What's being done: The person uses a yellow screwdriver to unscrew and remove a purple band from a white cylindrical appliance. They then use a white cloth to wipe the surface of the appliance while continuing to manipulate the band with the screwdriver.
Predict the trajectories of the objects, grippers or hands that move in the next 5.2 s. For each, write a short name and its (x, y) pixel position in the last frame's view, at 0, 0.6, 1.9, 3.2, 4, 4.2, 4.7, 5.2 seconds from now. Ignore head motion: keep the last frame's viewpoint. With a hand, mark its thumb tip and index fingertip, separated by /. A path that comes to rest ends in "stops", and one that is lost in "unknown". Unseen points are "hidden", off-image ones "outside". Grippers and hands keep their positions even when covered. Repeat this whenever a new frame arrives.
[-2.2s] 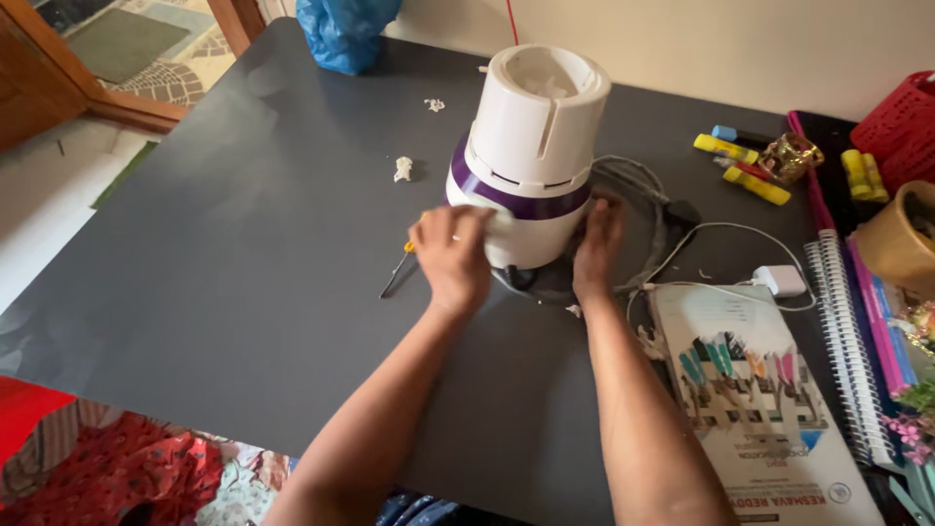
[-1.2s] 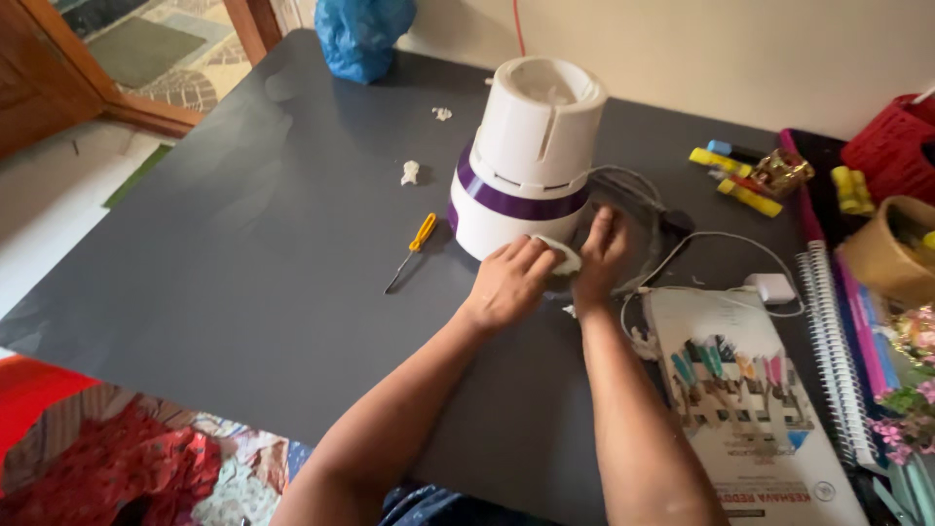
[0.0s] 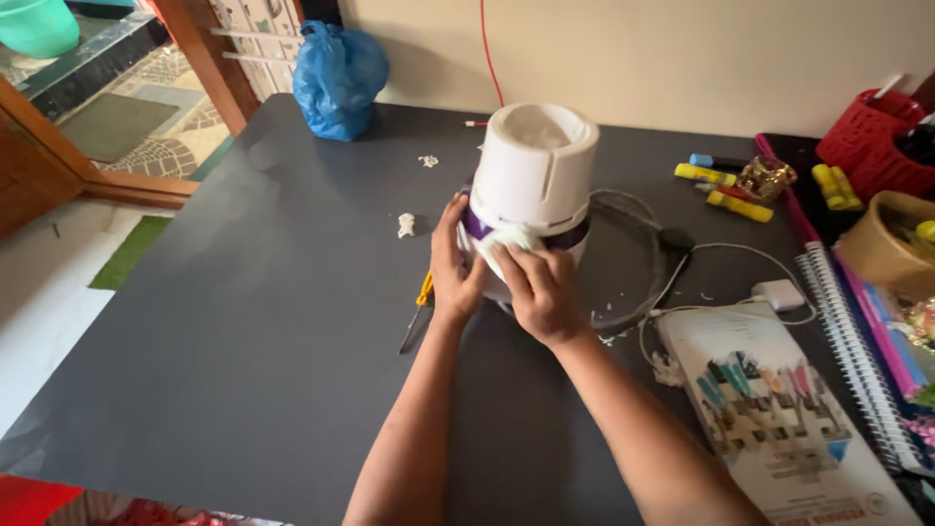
white mixer base with purple band: (530, 197) (523, 200) (521, 212) (523, 208) (525, 216) (521, 211) stops
white wiping cloth: (507, 241) (592, 179) (545, 288) (589, 240) (590, 232) (561, 231) (591, 179) (576, 217)
left hand: (490, 243)/(460, 199) (470, 233)/(449, 204) (489, 223)/(458, 180) (488, 223)/(458, 182) (492, 226)/(461, 184) (489, 225)/(460, 185) (490, 227)/(461, 185) (502, 227)/(465, 185)
right hand: (509, 263)/(496, 244) (586, 181)/(580, 170) (551, 302)/(549, 292) (568, 263)/(584, 239) (590, 244)/(587, 244) (559, 263)/(565, 232) (587, 197)/(594, 162) (530, 299)/(565, 240)

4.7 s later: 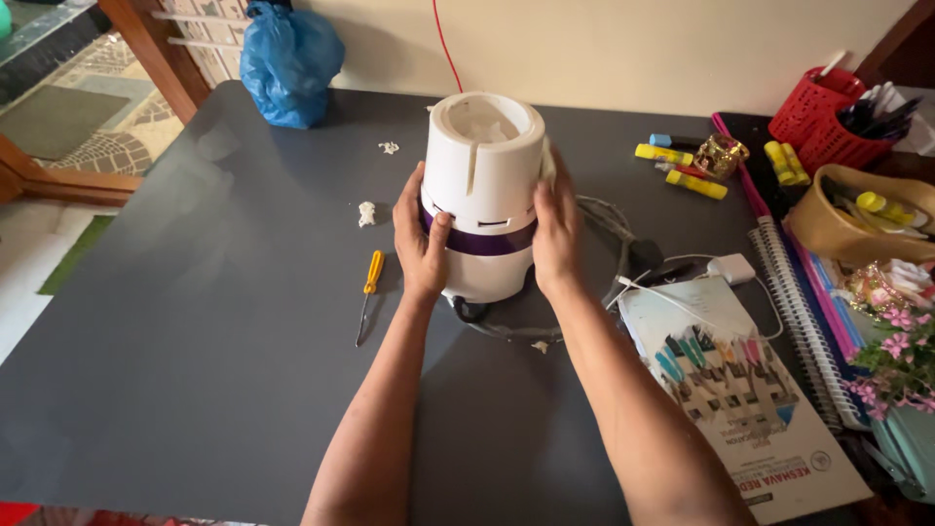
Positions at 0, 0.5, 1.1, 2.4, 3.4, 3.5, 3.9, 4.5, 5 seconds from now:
white wiping cloth: (548, 164) (532, 202) (515, 179) (512, 232) (460, 285) (472, 285) (492, 263) (465, 239) (527, 225)
left hand: (448, 214)/(419, 172) (461, 214)/(423, 173) (415, 203)/(425, 177) (414, 203)/(419, 178) (358, 205)/(400, 189) (363, 206)/(402, 191) (374, 206)/(406, 196) (388, 209)/(410, 196) (443, 270)/(407, 187)
right hand: (544, 182)/(551, 146) (488, 285)/(521, 225) (496, 208)/(515, 194) (497, 263)/(485, 242) (473, 318)/(462, 307) (490, 314)/(477, 302) (500, 286)/(485, 276) (468, 255)/(469, 248) (489, 264)/(533, 226)

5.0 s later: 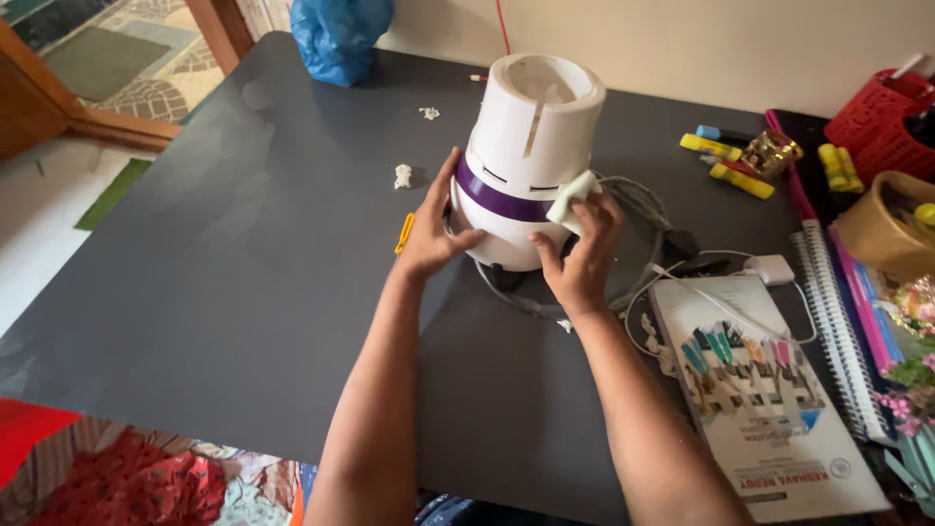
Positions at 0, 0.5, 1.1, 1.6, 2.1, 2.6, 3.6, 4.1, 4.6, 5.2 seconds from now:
white wiping cloth: (573, 199) (579, 201) (578, 205) (477, 245) (550, 233) (551, 233) (493, 233) (509, 224) (568, 215) (591, 217)
left hand: (480, 238)/(454, 151) (488, 239)/(455, 175) (474, 241)/(456, 175) (455, 227)/(456, 178) (497, 241)/(452, 172) (494, 244)/(452, 169) (448, 222)/(451, 179) (451, 225)/(453, 181) (479, 236)/(449, 171) (478, 232)/(452, 173)
right hand: (529, 235)/(579, 201) (528, 242)/(585, 202) (544, 238)/(578, 213) (477, 279)/(476, 264) (531, 243)/(548, 232) (533, 243)/(551, 232) (493, 253)/(491, 247) (510, 242)/(501, 235) (566, 234)/(573, 218) (576, 230)/(592, 217)

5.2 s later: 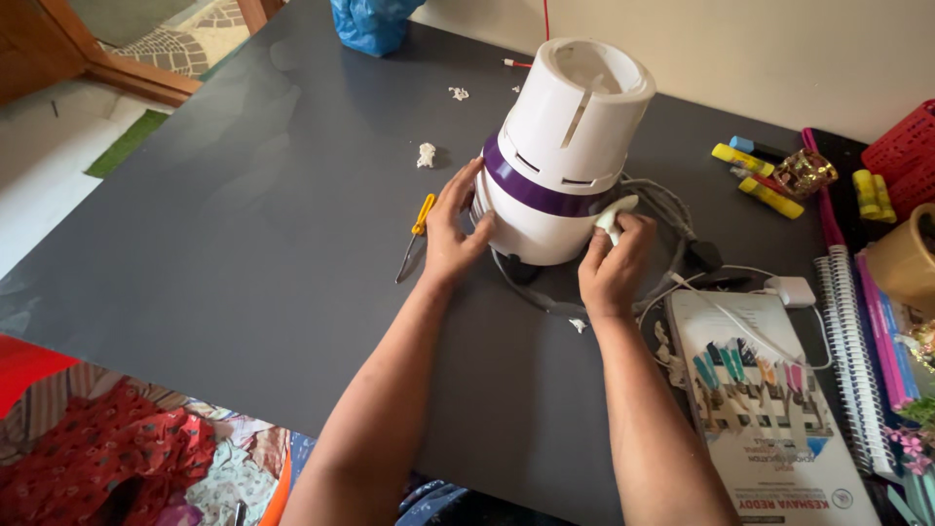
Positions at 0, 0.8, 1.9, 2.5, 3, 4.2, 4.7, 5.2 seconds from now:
white wiping cloth: (615, 215) (615, 214) (488, 209) (532, 168) (552, 196) (602, 215) (604, 209) (609, 193)
left hand: (498, 219)/(477, 155) (506, 229)/(474, 161) (443, 188)/(467, 167) (443, 182)/(467, 170) (446, 182)/(468, 169) (501, 199)/(477, 156) stops
right hand: (598, 227)/(617, 216) (598, 227)/(617, 215) (496, 229)/(491, 211) (519, 207)/(514, 189) (543, 223)/(540, 212) (593, 220)/(613, 201) (600, 211)/(614, 189) (612, 193)/(609, 176)

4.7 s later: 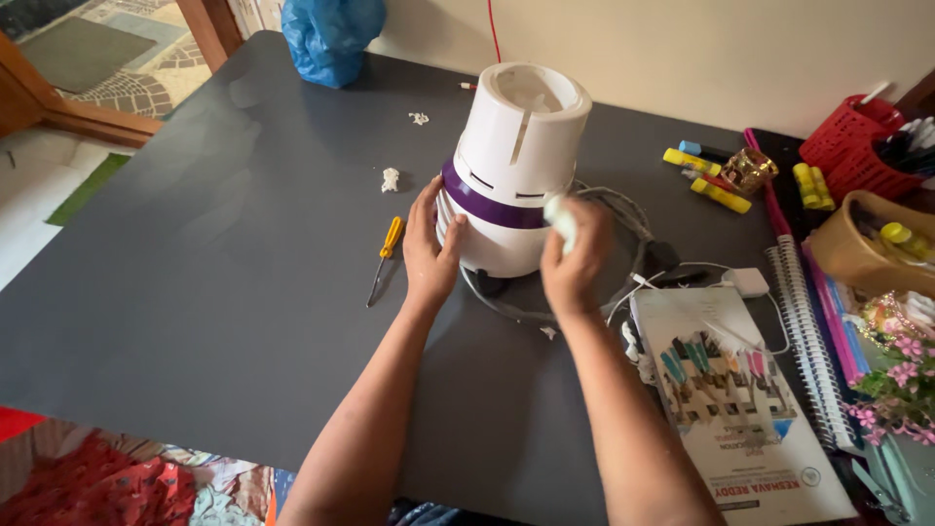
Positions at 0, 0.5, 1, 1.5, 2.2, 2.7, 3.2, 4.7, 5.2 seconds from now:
white wiping cloth: (560, 219) (562, 204) (560, 206) (583, 222) (539, 246) (493, 249) (432, 197) (429, 186) (428, 188)
yellow screwdriver: (386, 256) (386, 256) (386, 256) (393, 240) (506, 235) (544, 221) (649, 185) (632, 143) (616, 148)
left hand: (461, 216)/(437, 178) (460, 217)/(434, 178) (464, 217)/(433, 178) (401, 264)/(376, 239) (491, 247)/(513, 235) (501, 247)/(503, 248) (474, 225)/(441, 187) (482, 229)/(443, 186) (480, 229)/(442, 187)
right hand: (556, 222)/(566, 200) (565, 204)/(560, 188) (555, 212)/(546, 196) (577, 228)/(586, 209) (529, 238)/(531, 230) (518, 225)/(513, 223) (617, 175)/(625, 171) (606, 150)/(609, 148) (597, 151)/(601, 151)

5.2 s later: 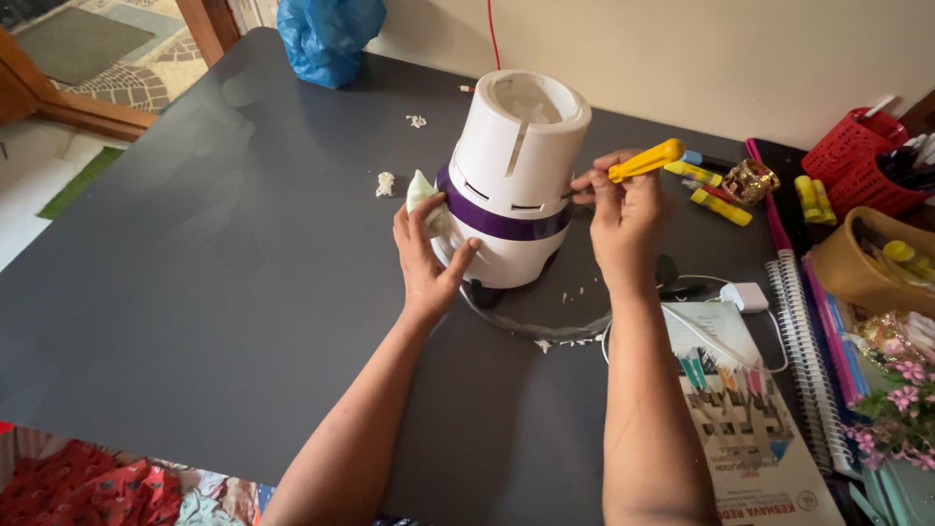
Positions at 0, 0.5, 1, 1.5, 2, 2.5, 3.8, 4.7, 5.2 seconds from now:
yellow screwdriver: (619, 171) (622, 173) (621, 176) (623, 176) (638, 179) (621, 180) (658, 181) (627, 177) (662, 176)
right hand: (598, 165)/(603, 165) (599, 169)/(603, 168) (598, 172)/(600, 170) (604, 174)/(606, 170) (613, 176)/(615, 172) (600, 181)/(601, 175) (640, 175)/(643, 172) (605, 174)/(607, 170) (643, 168)/(646, 167)

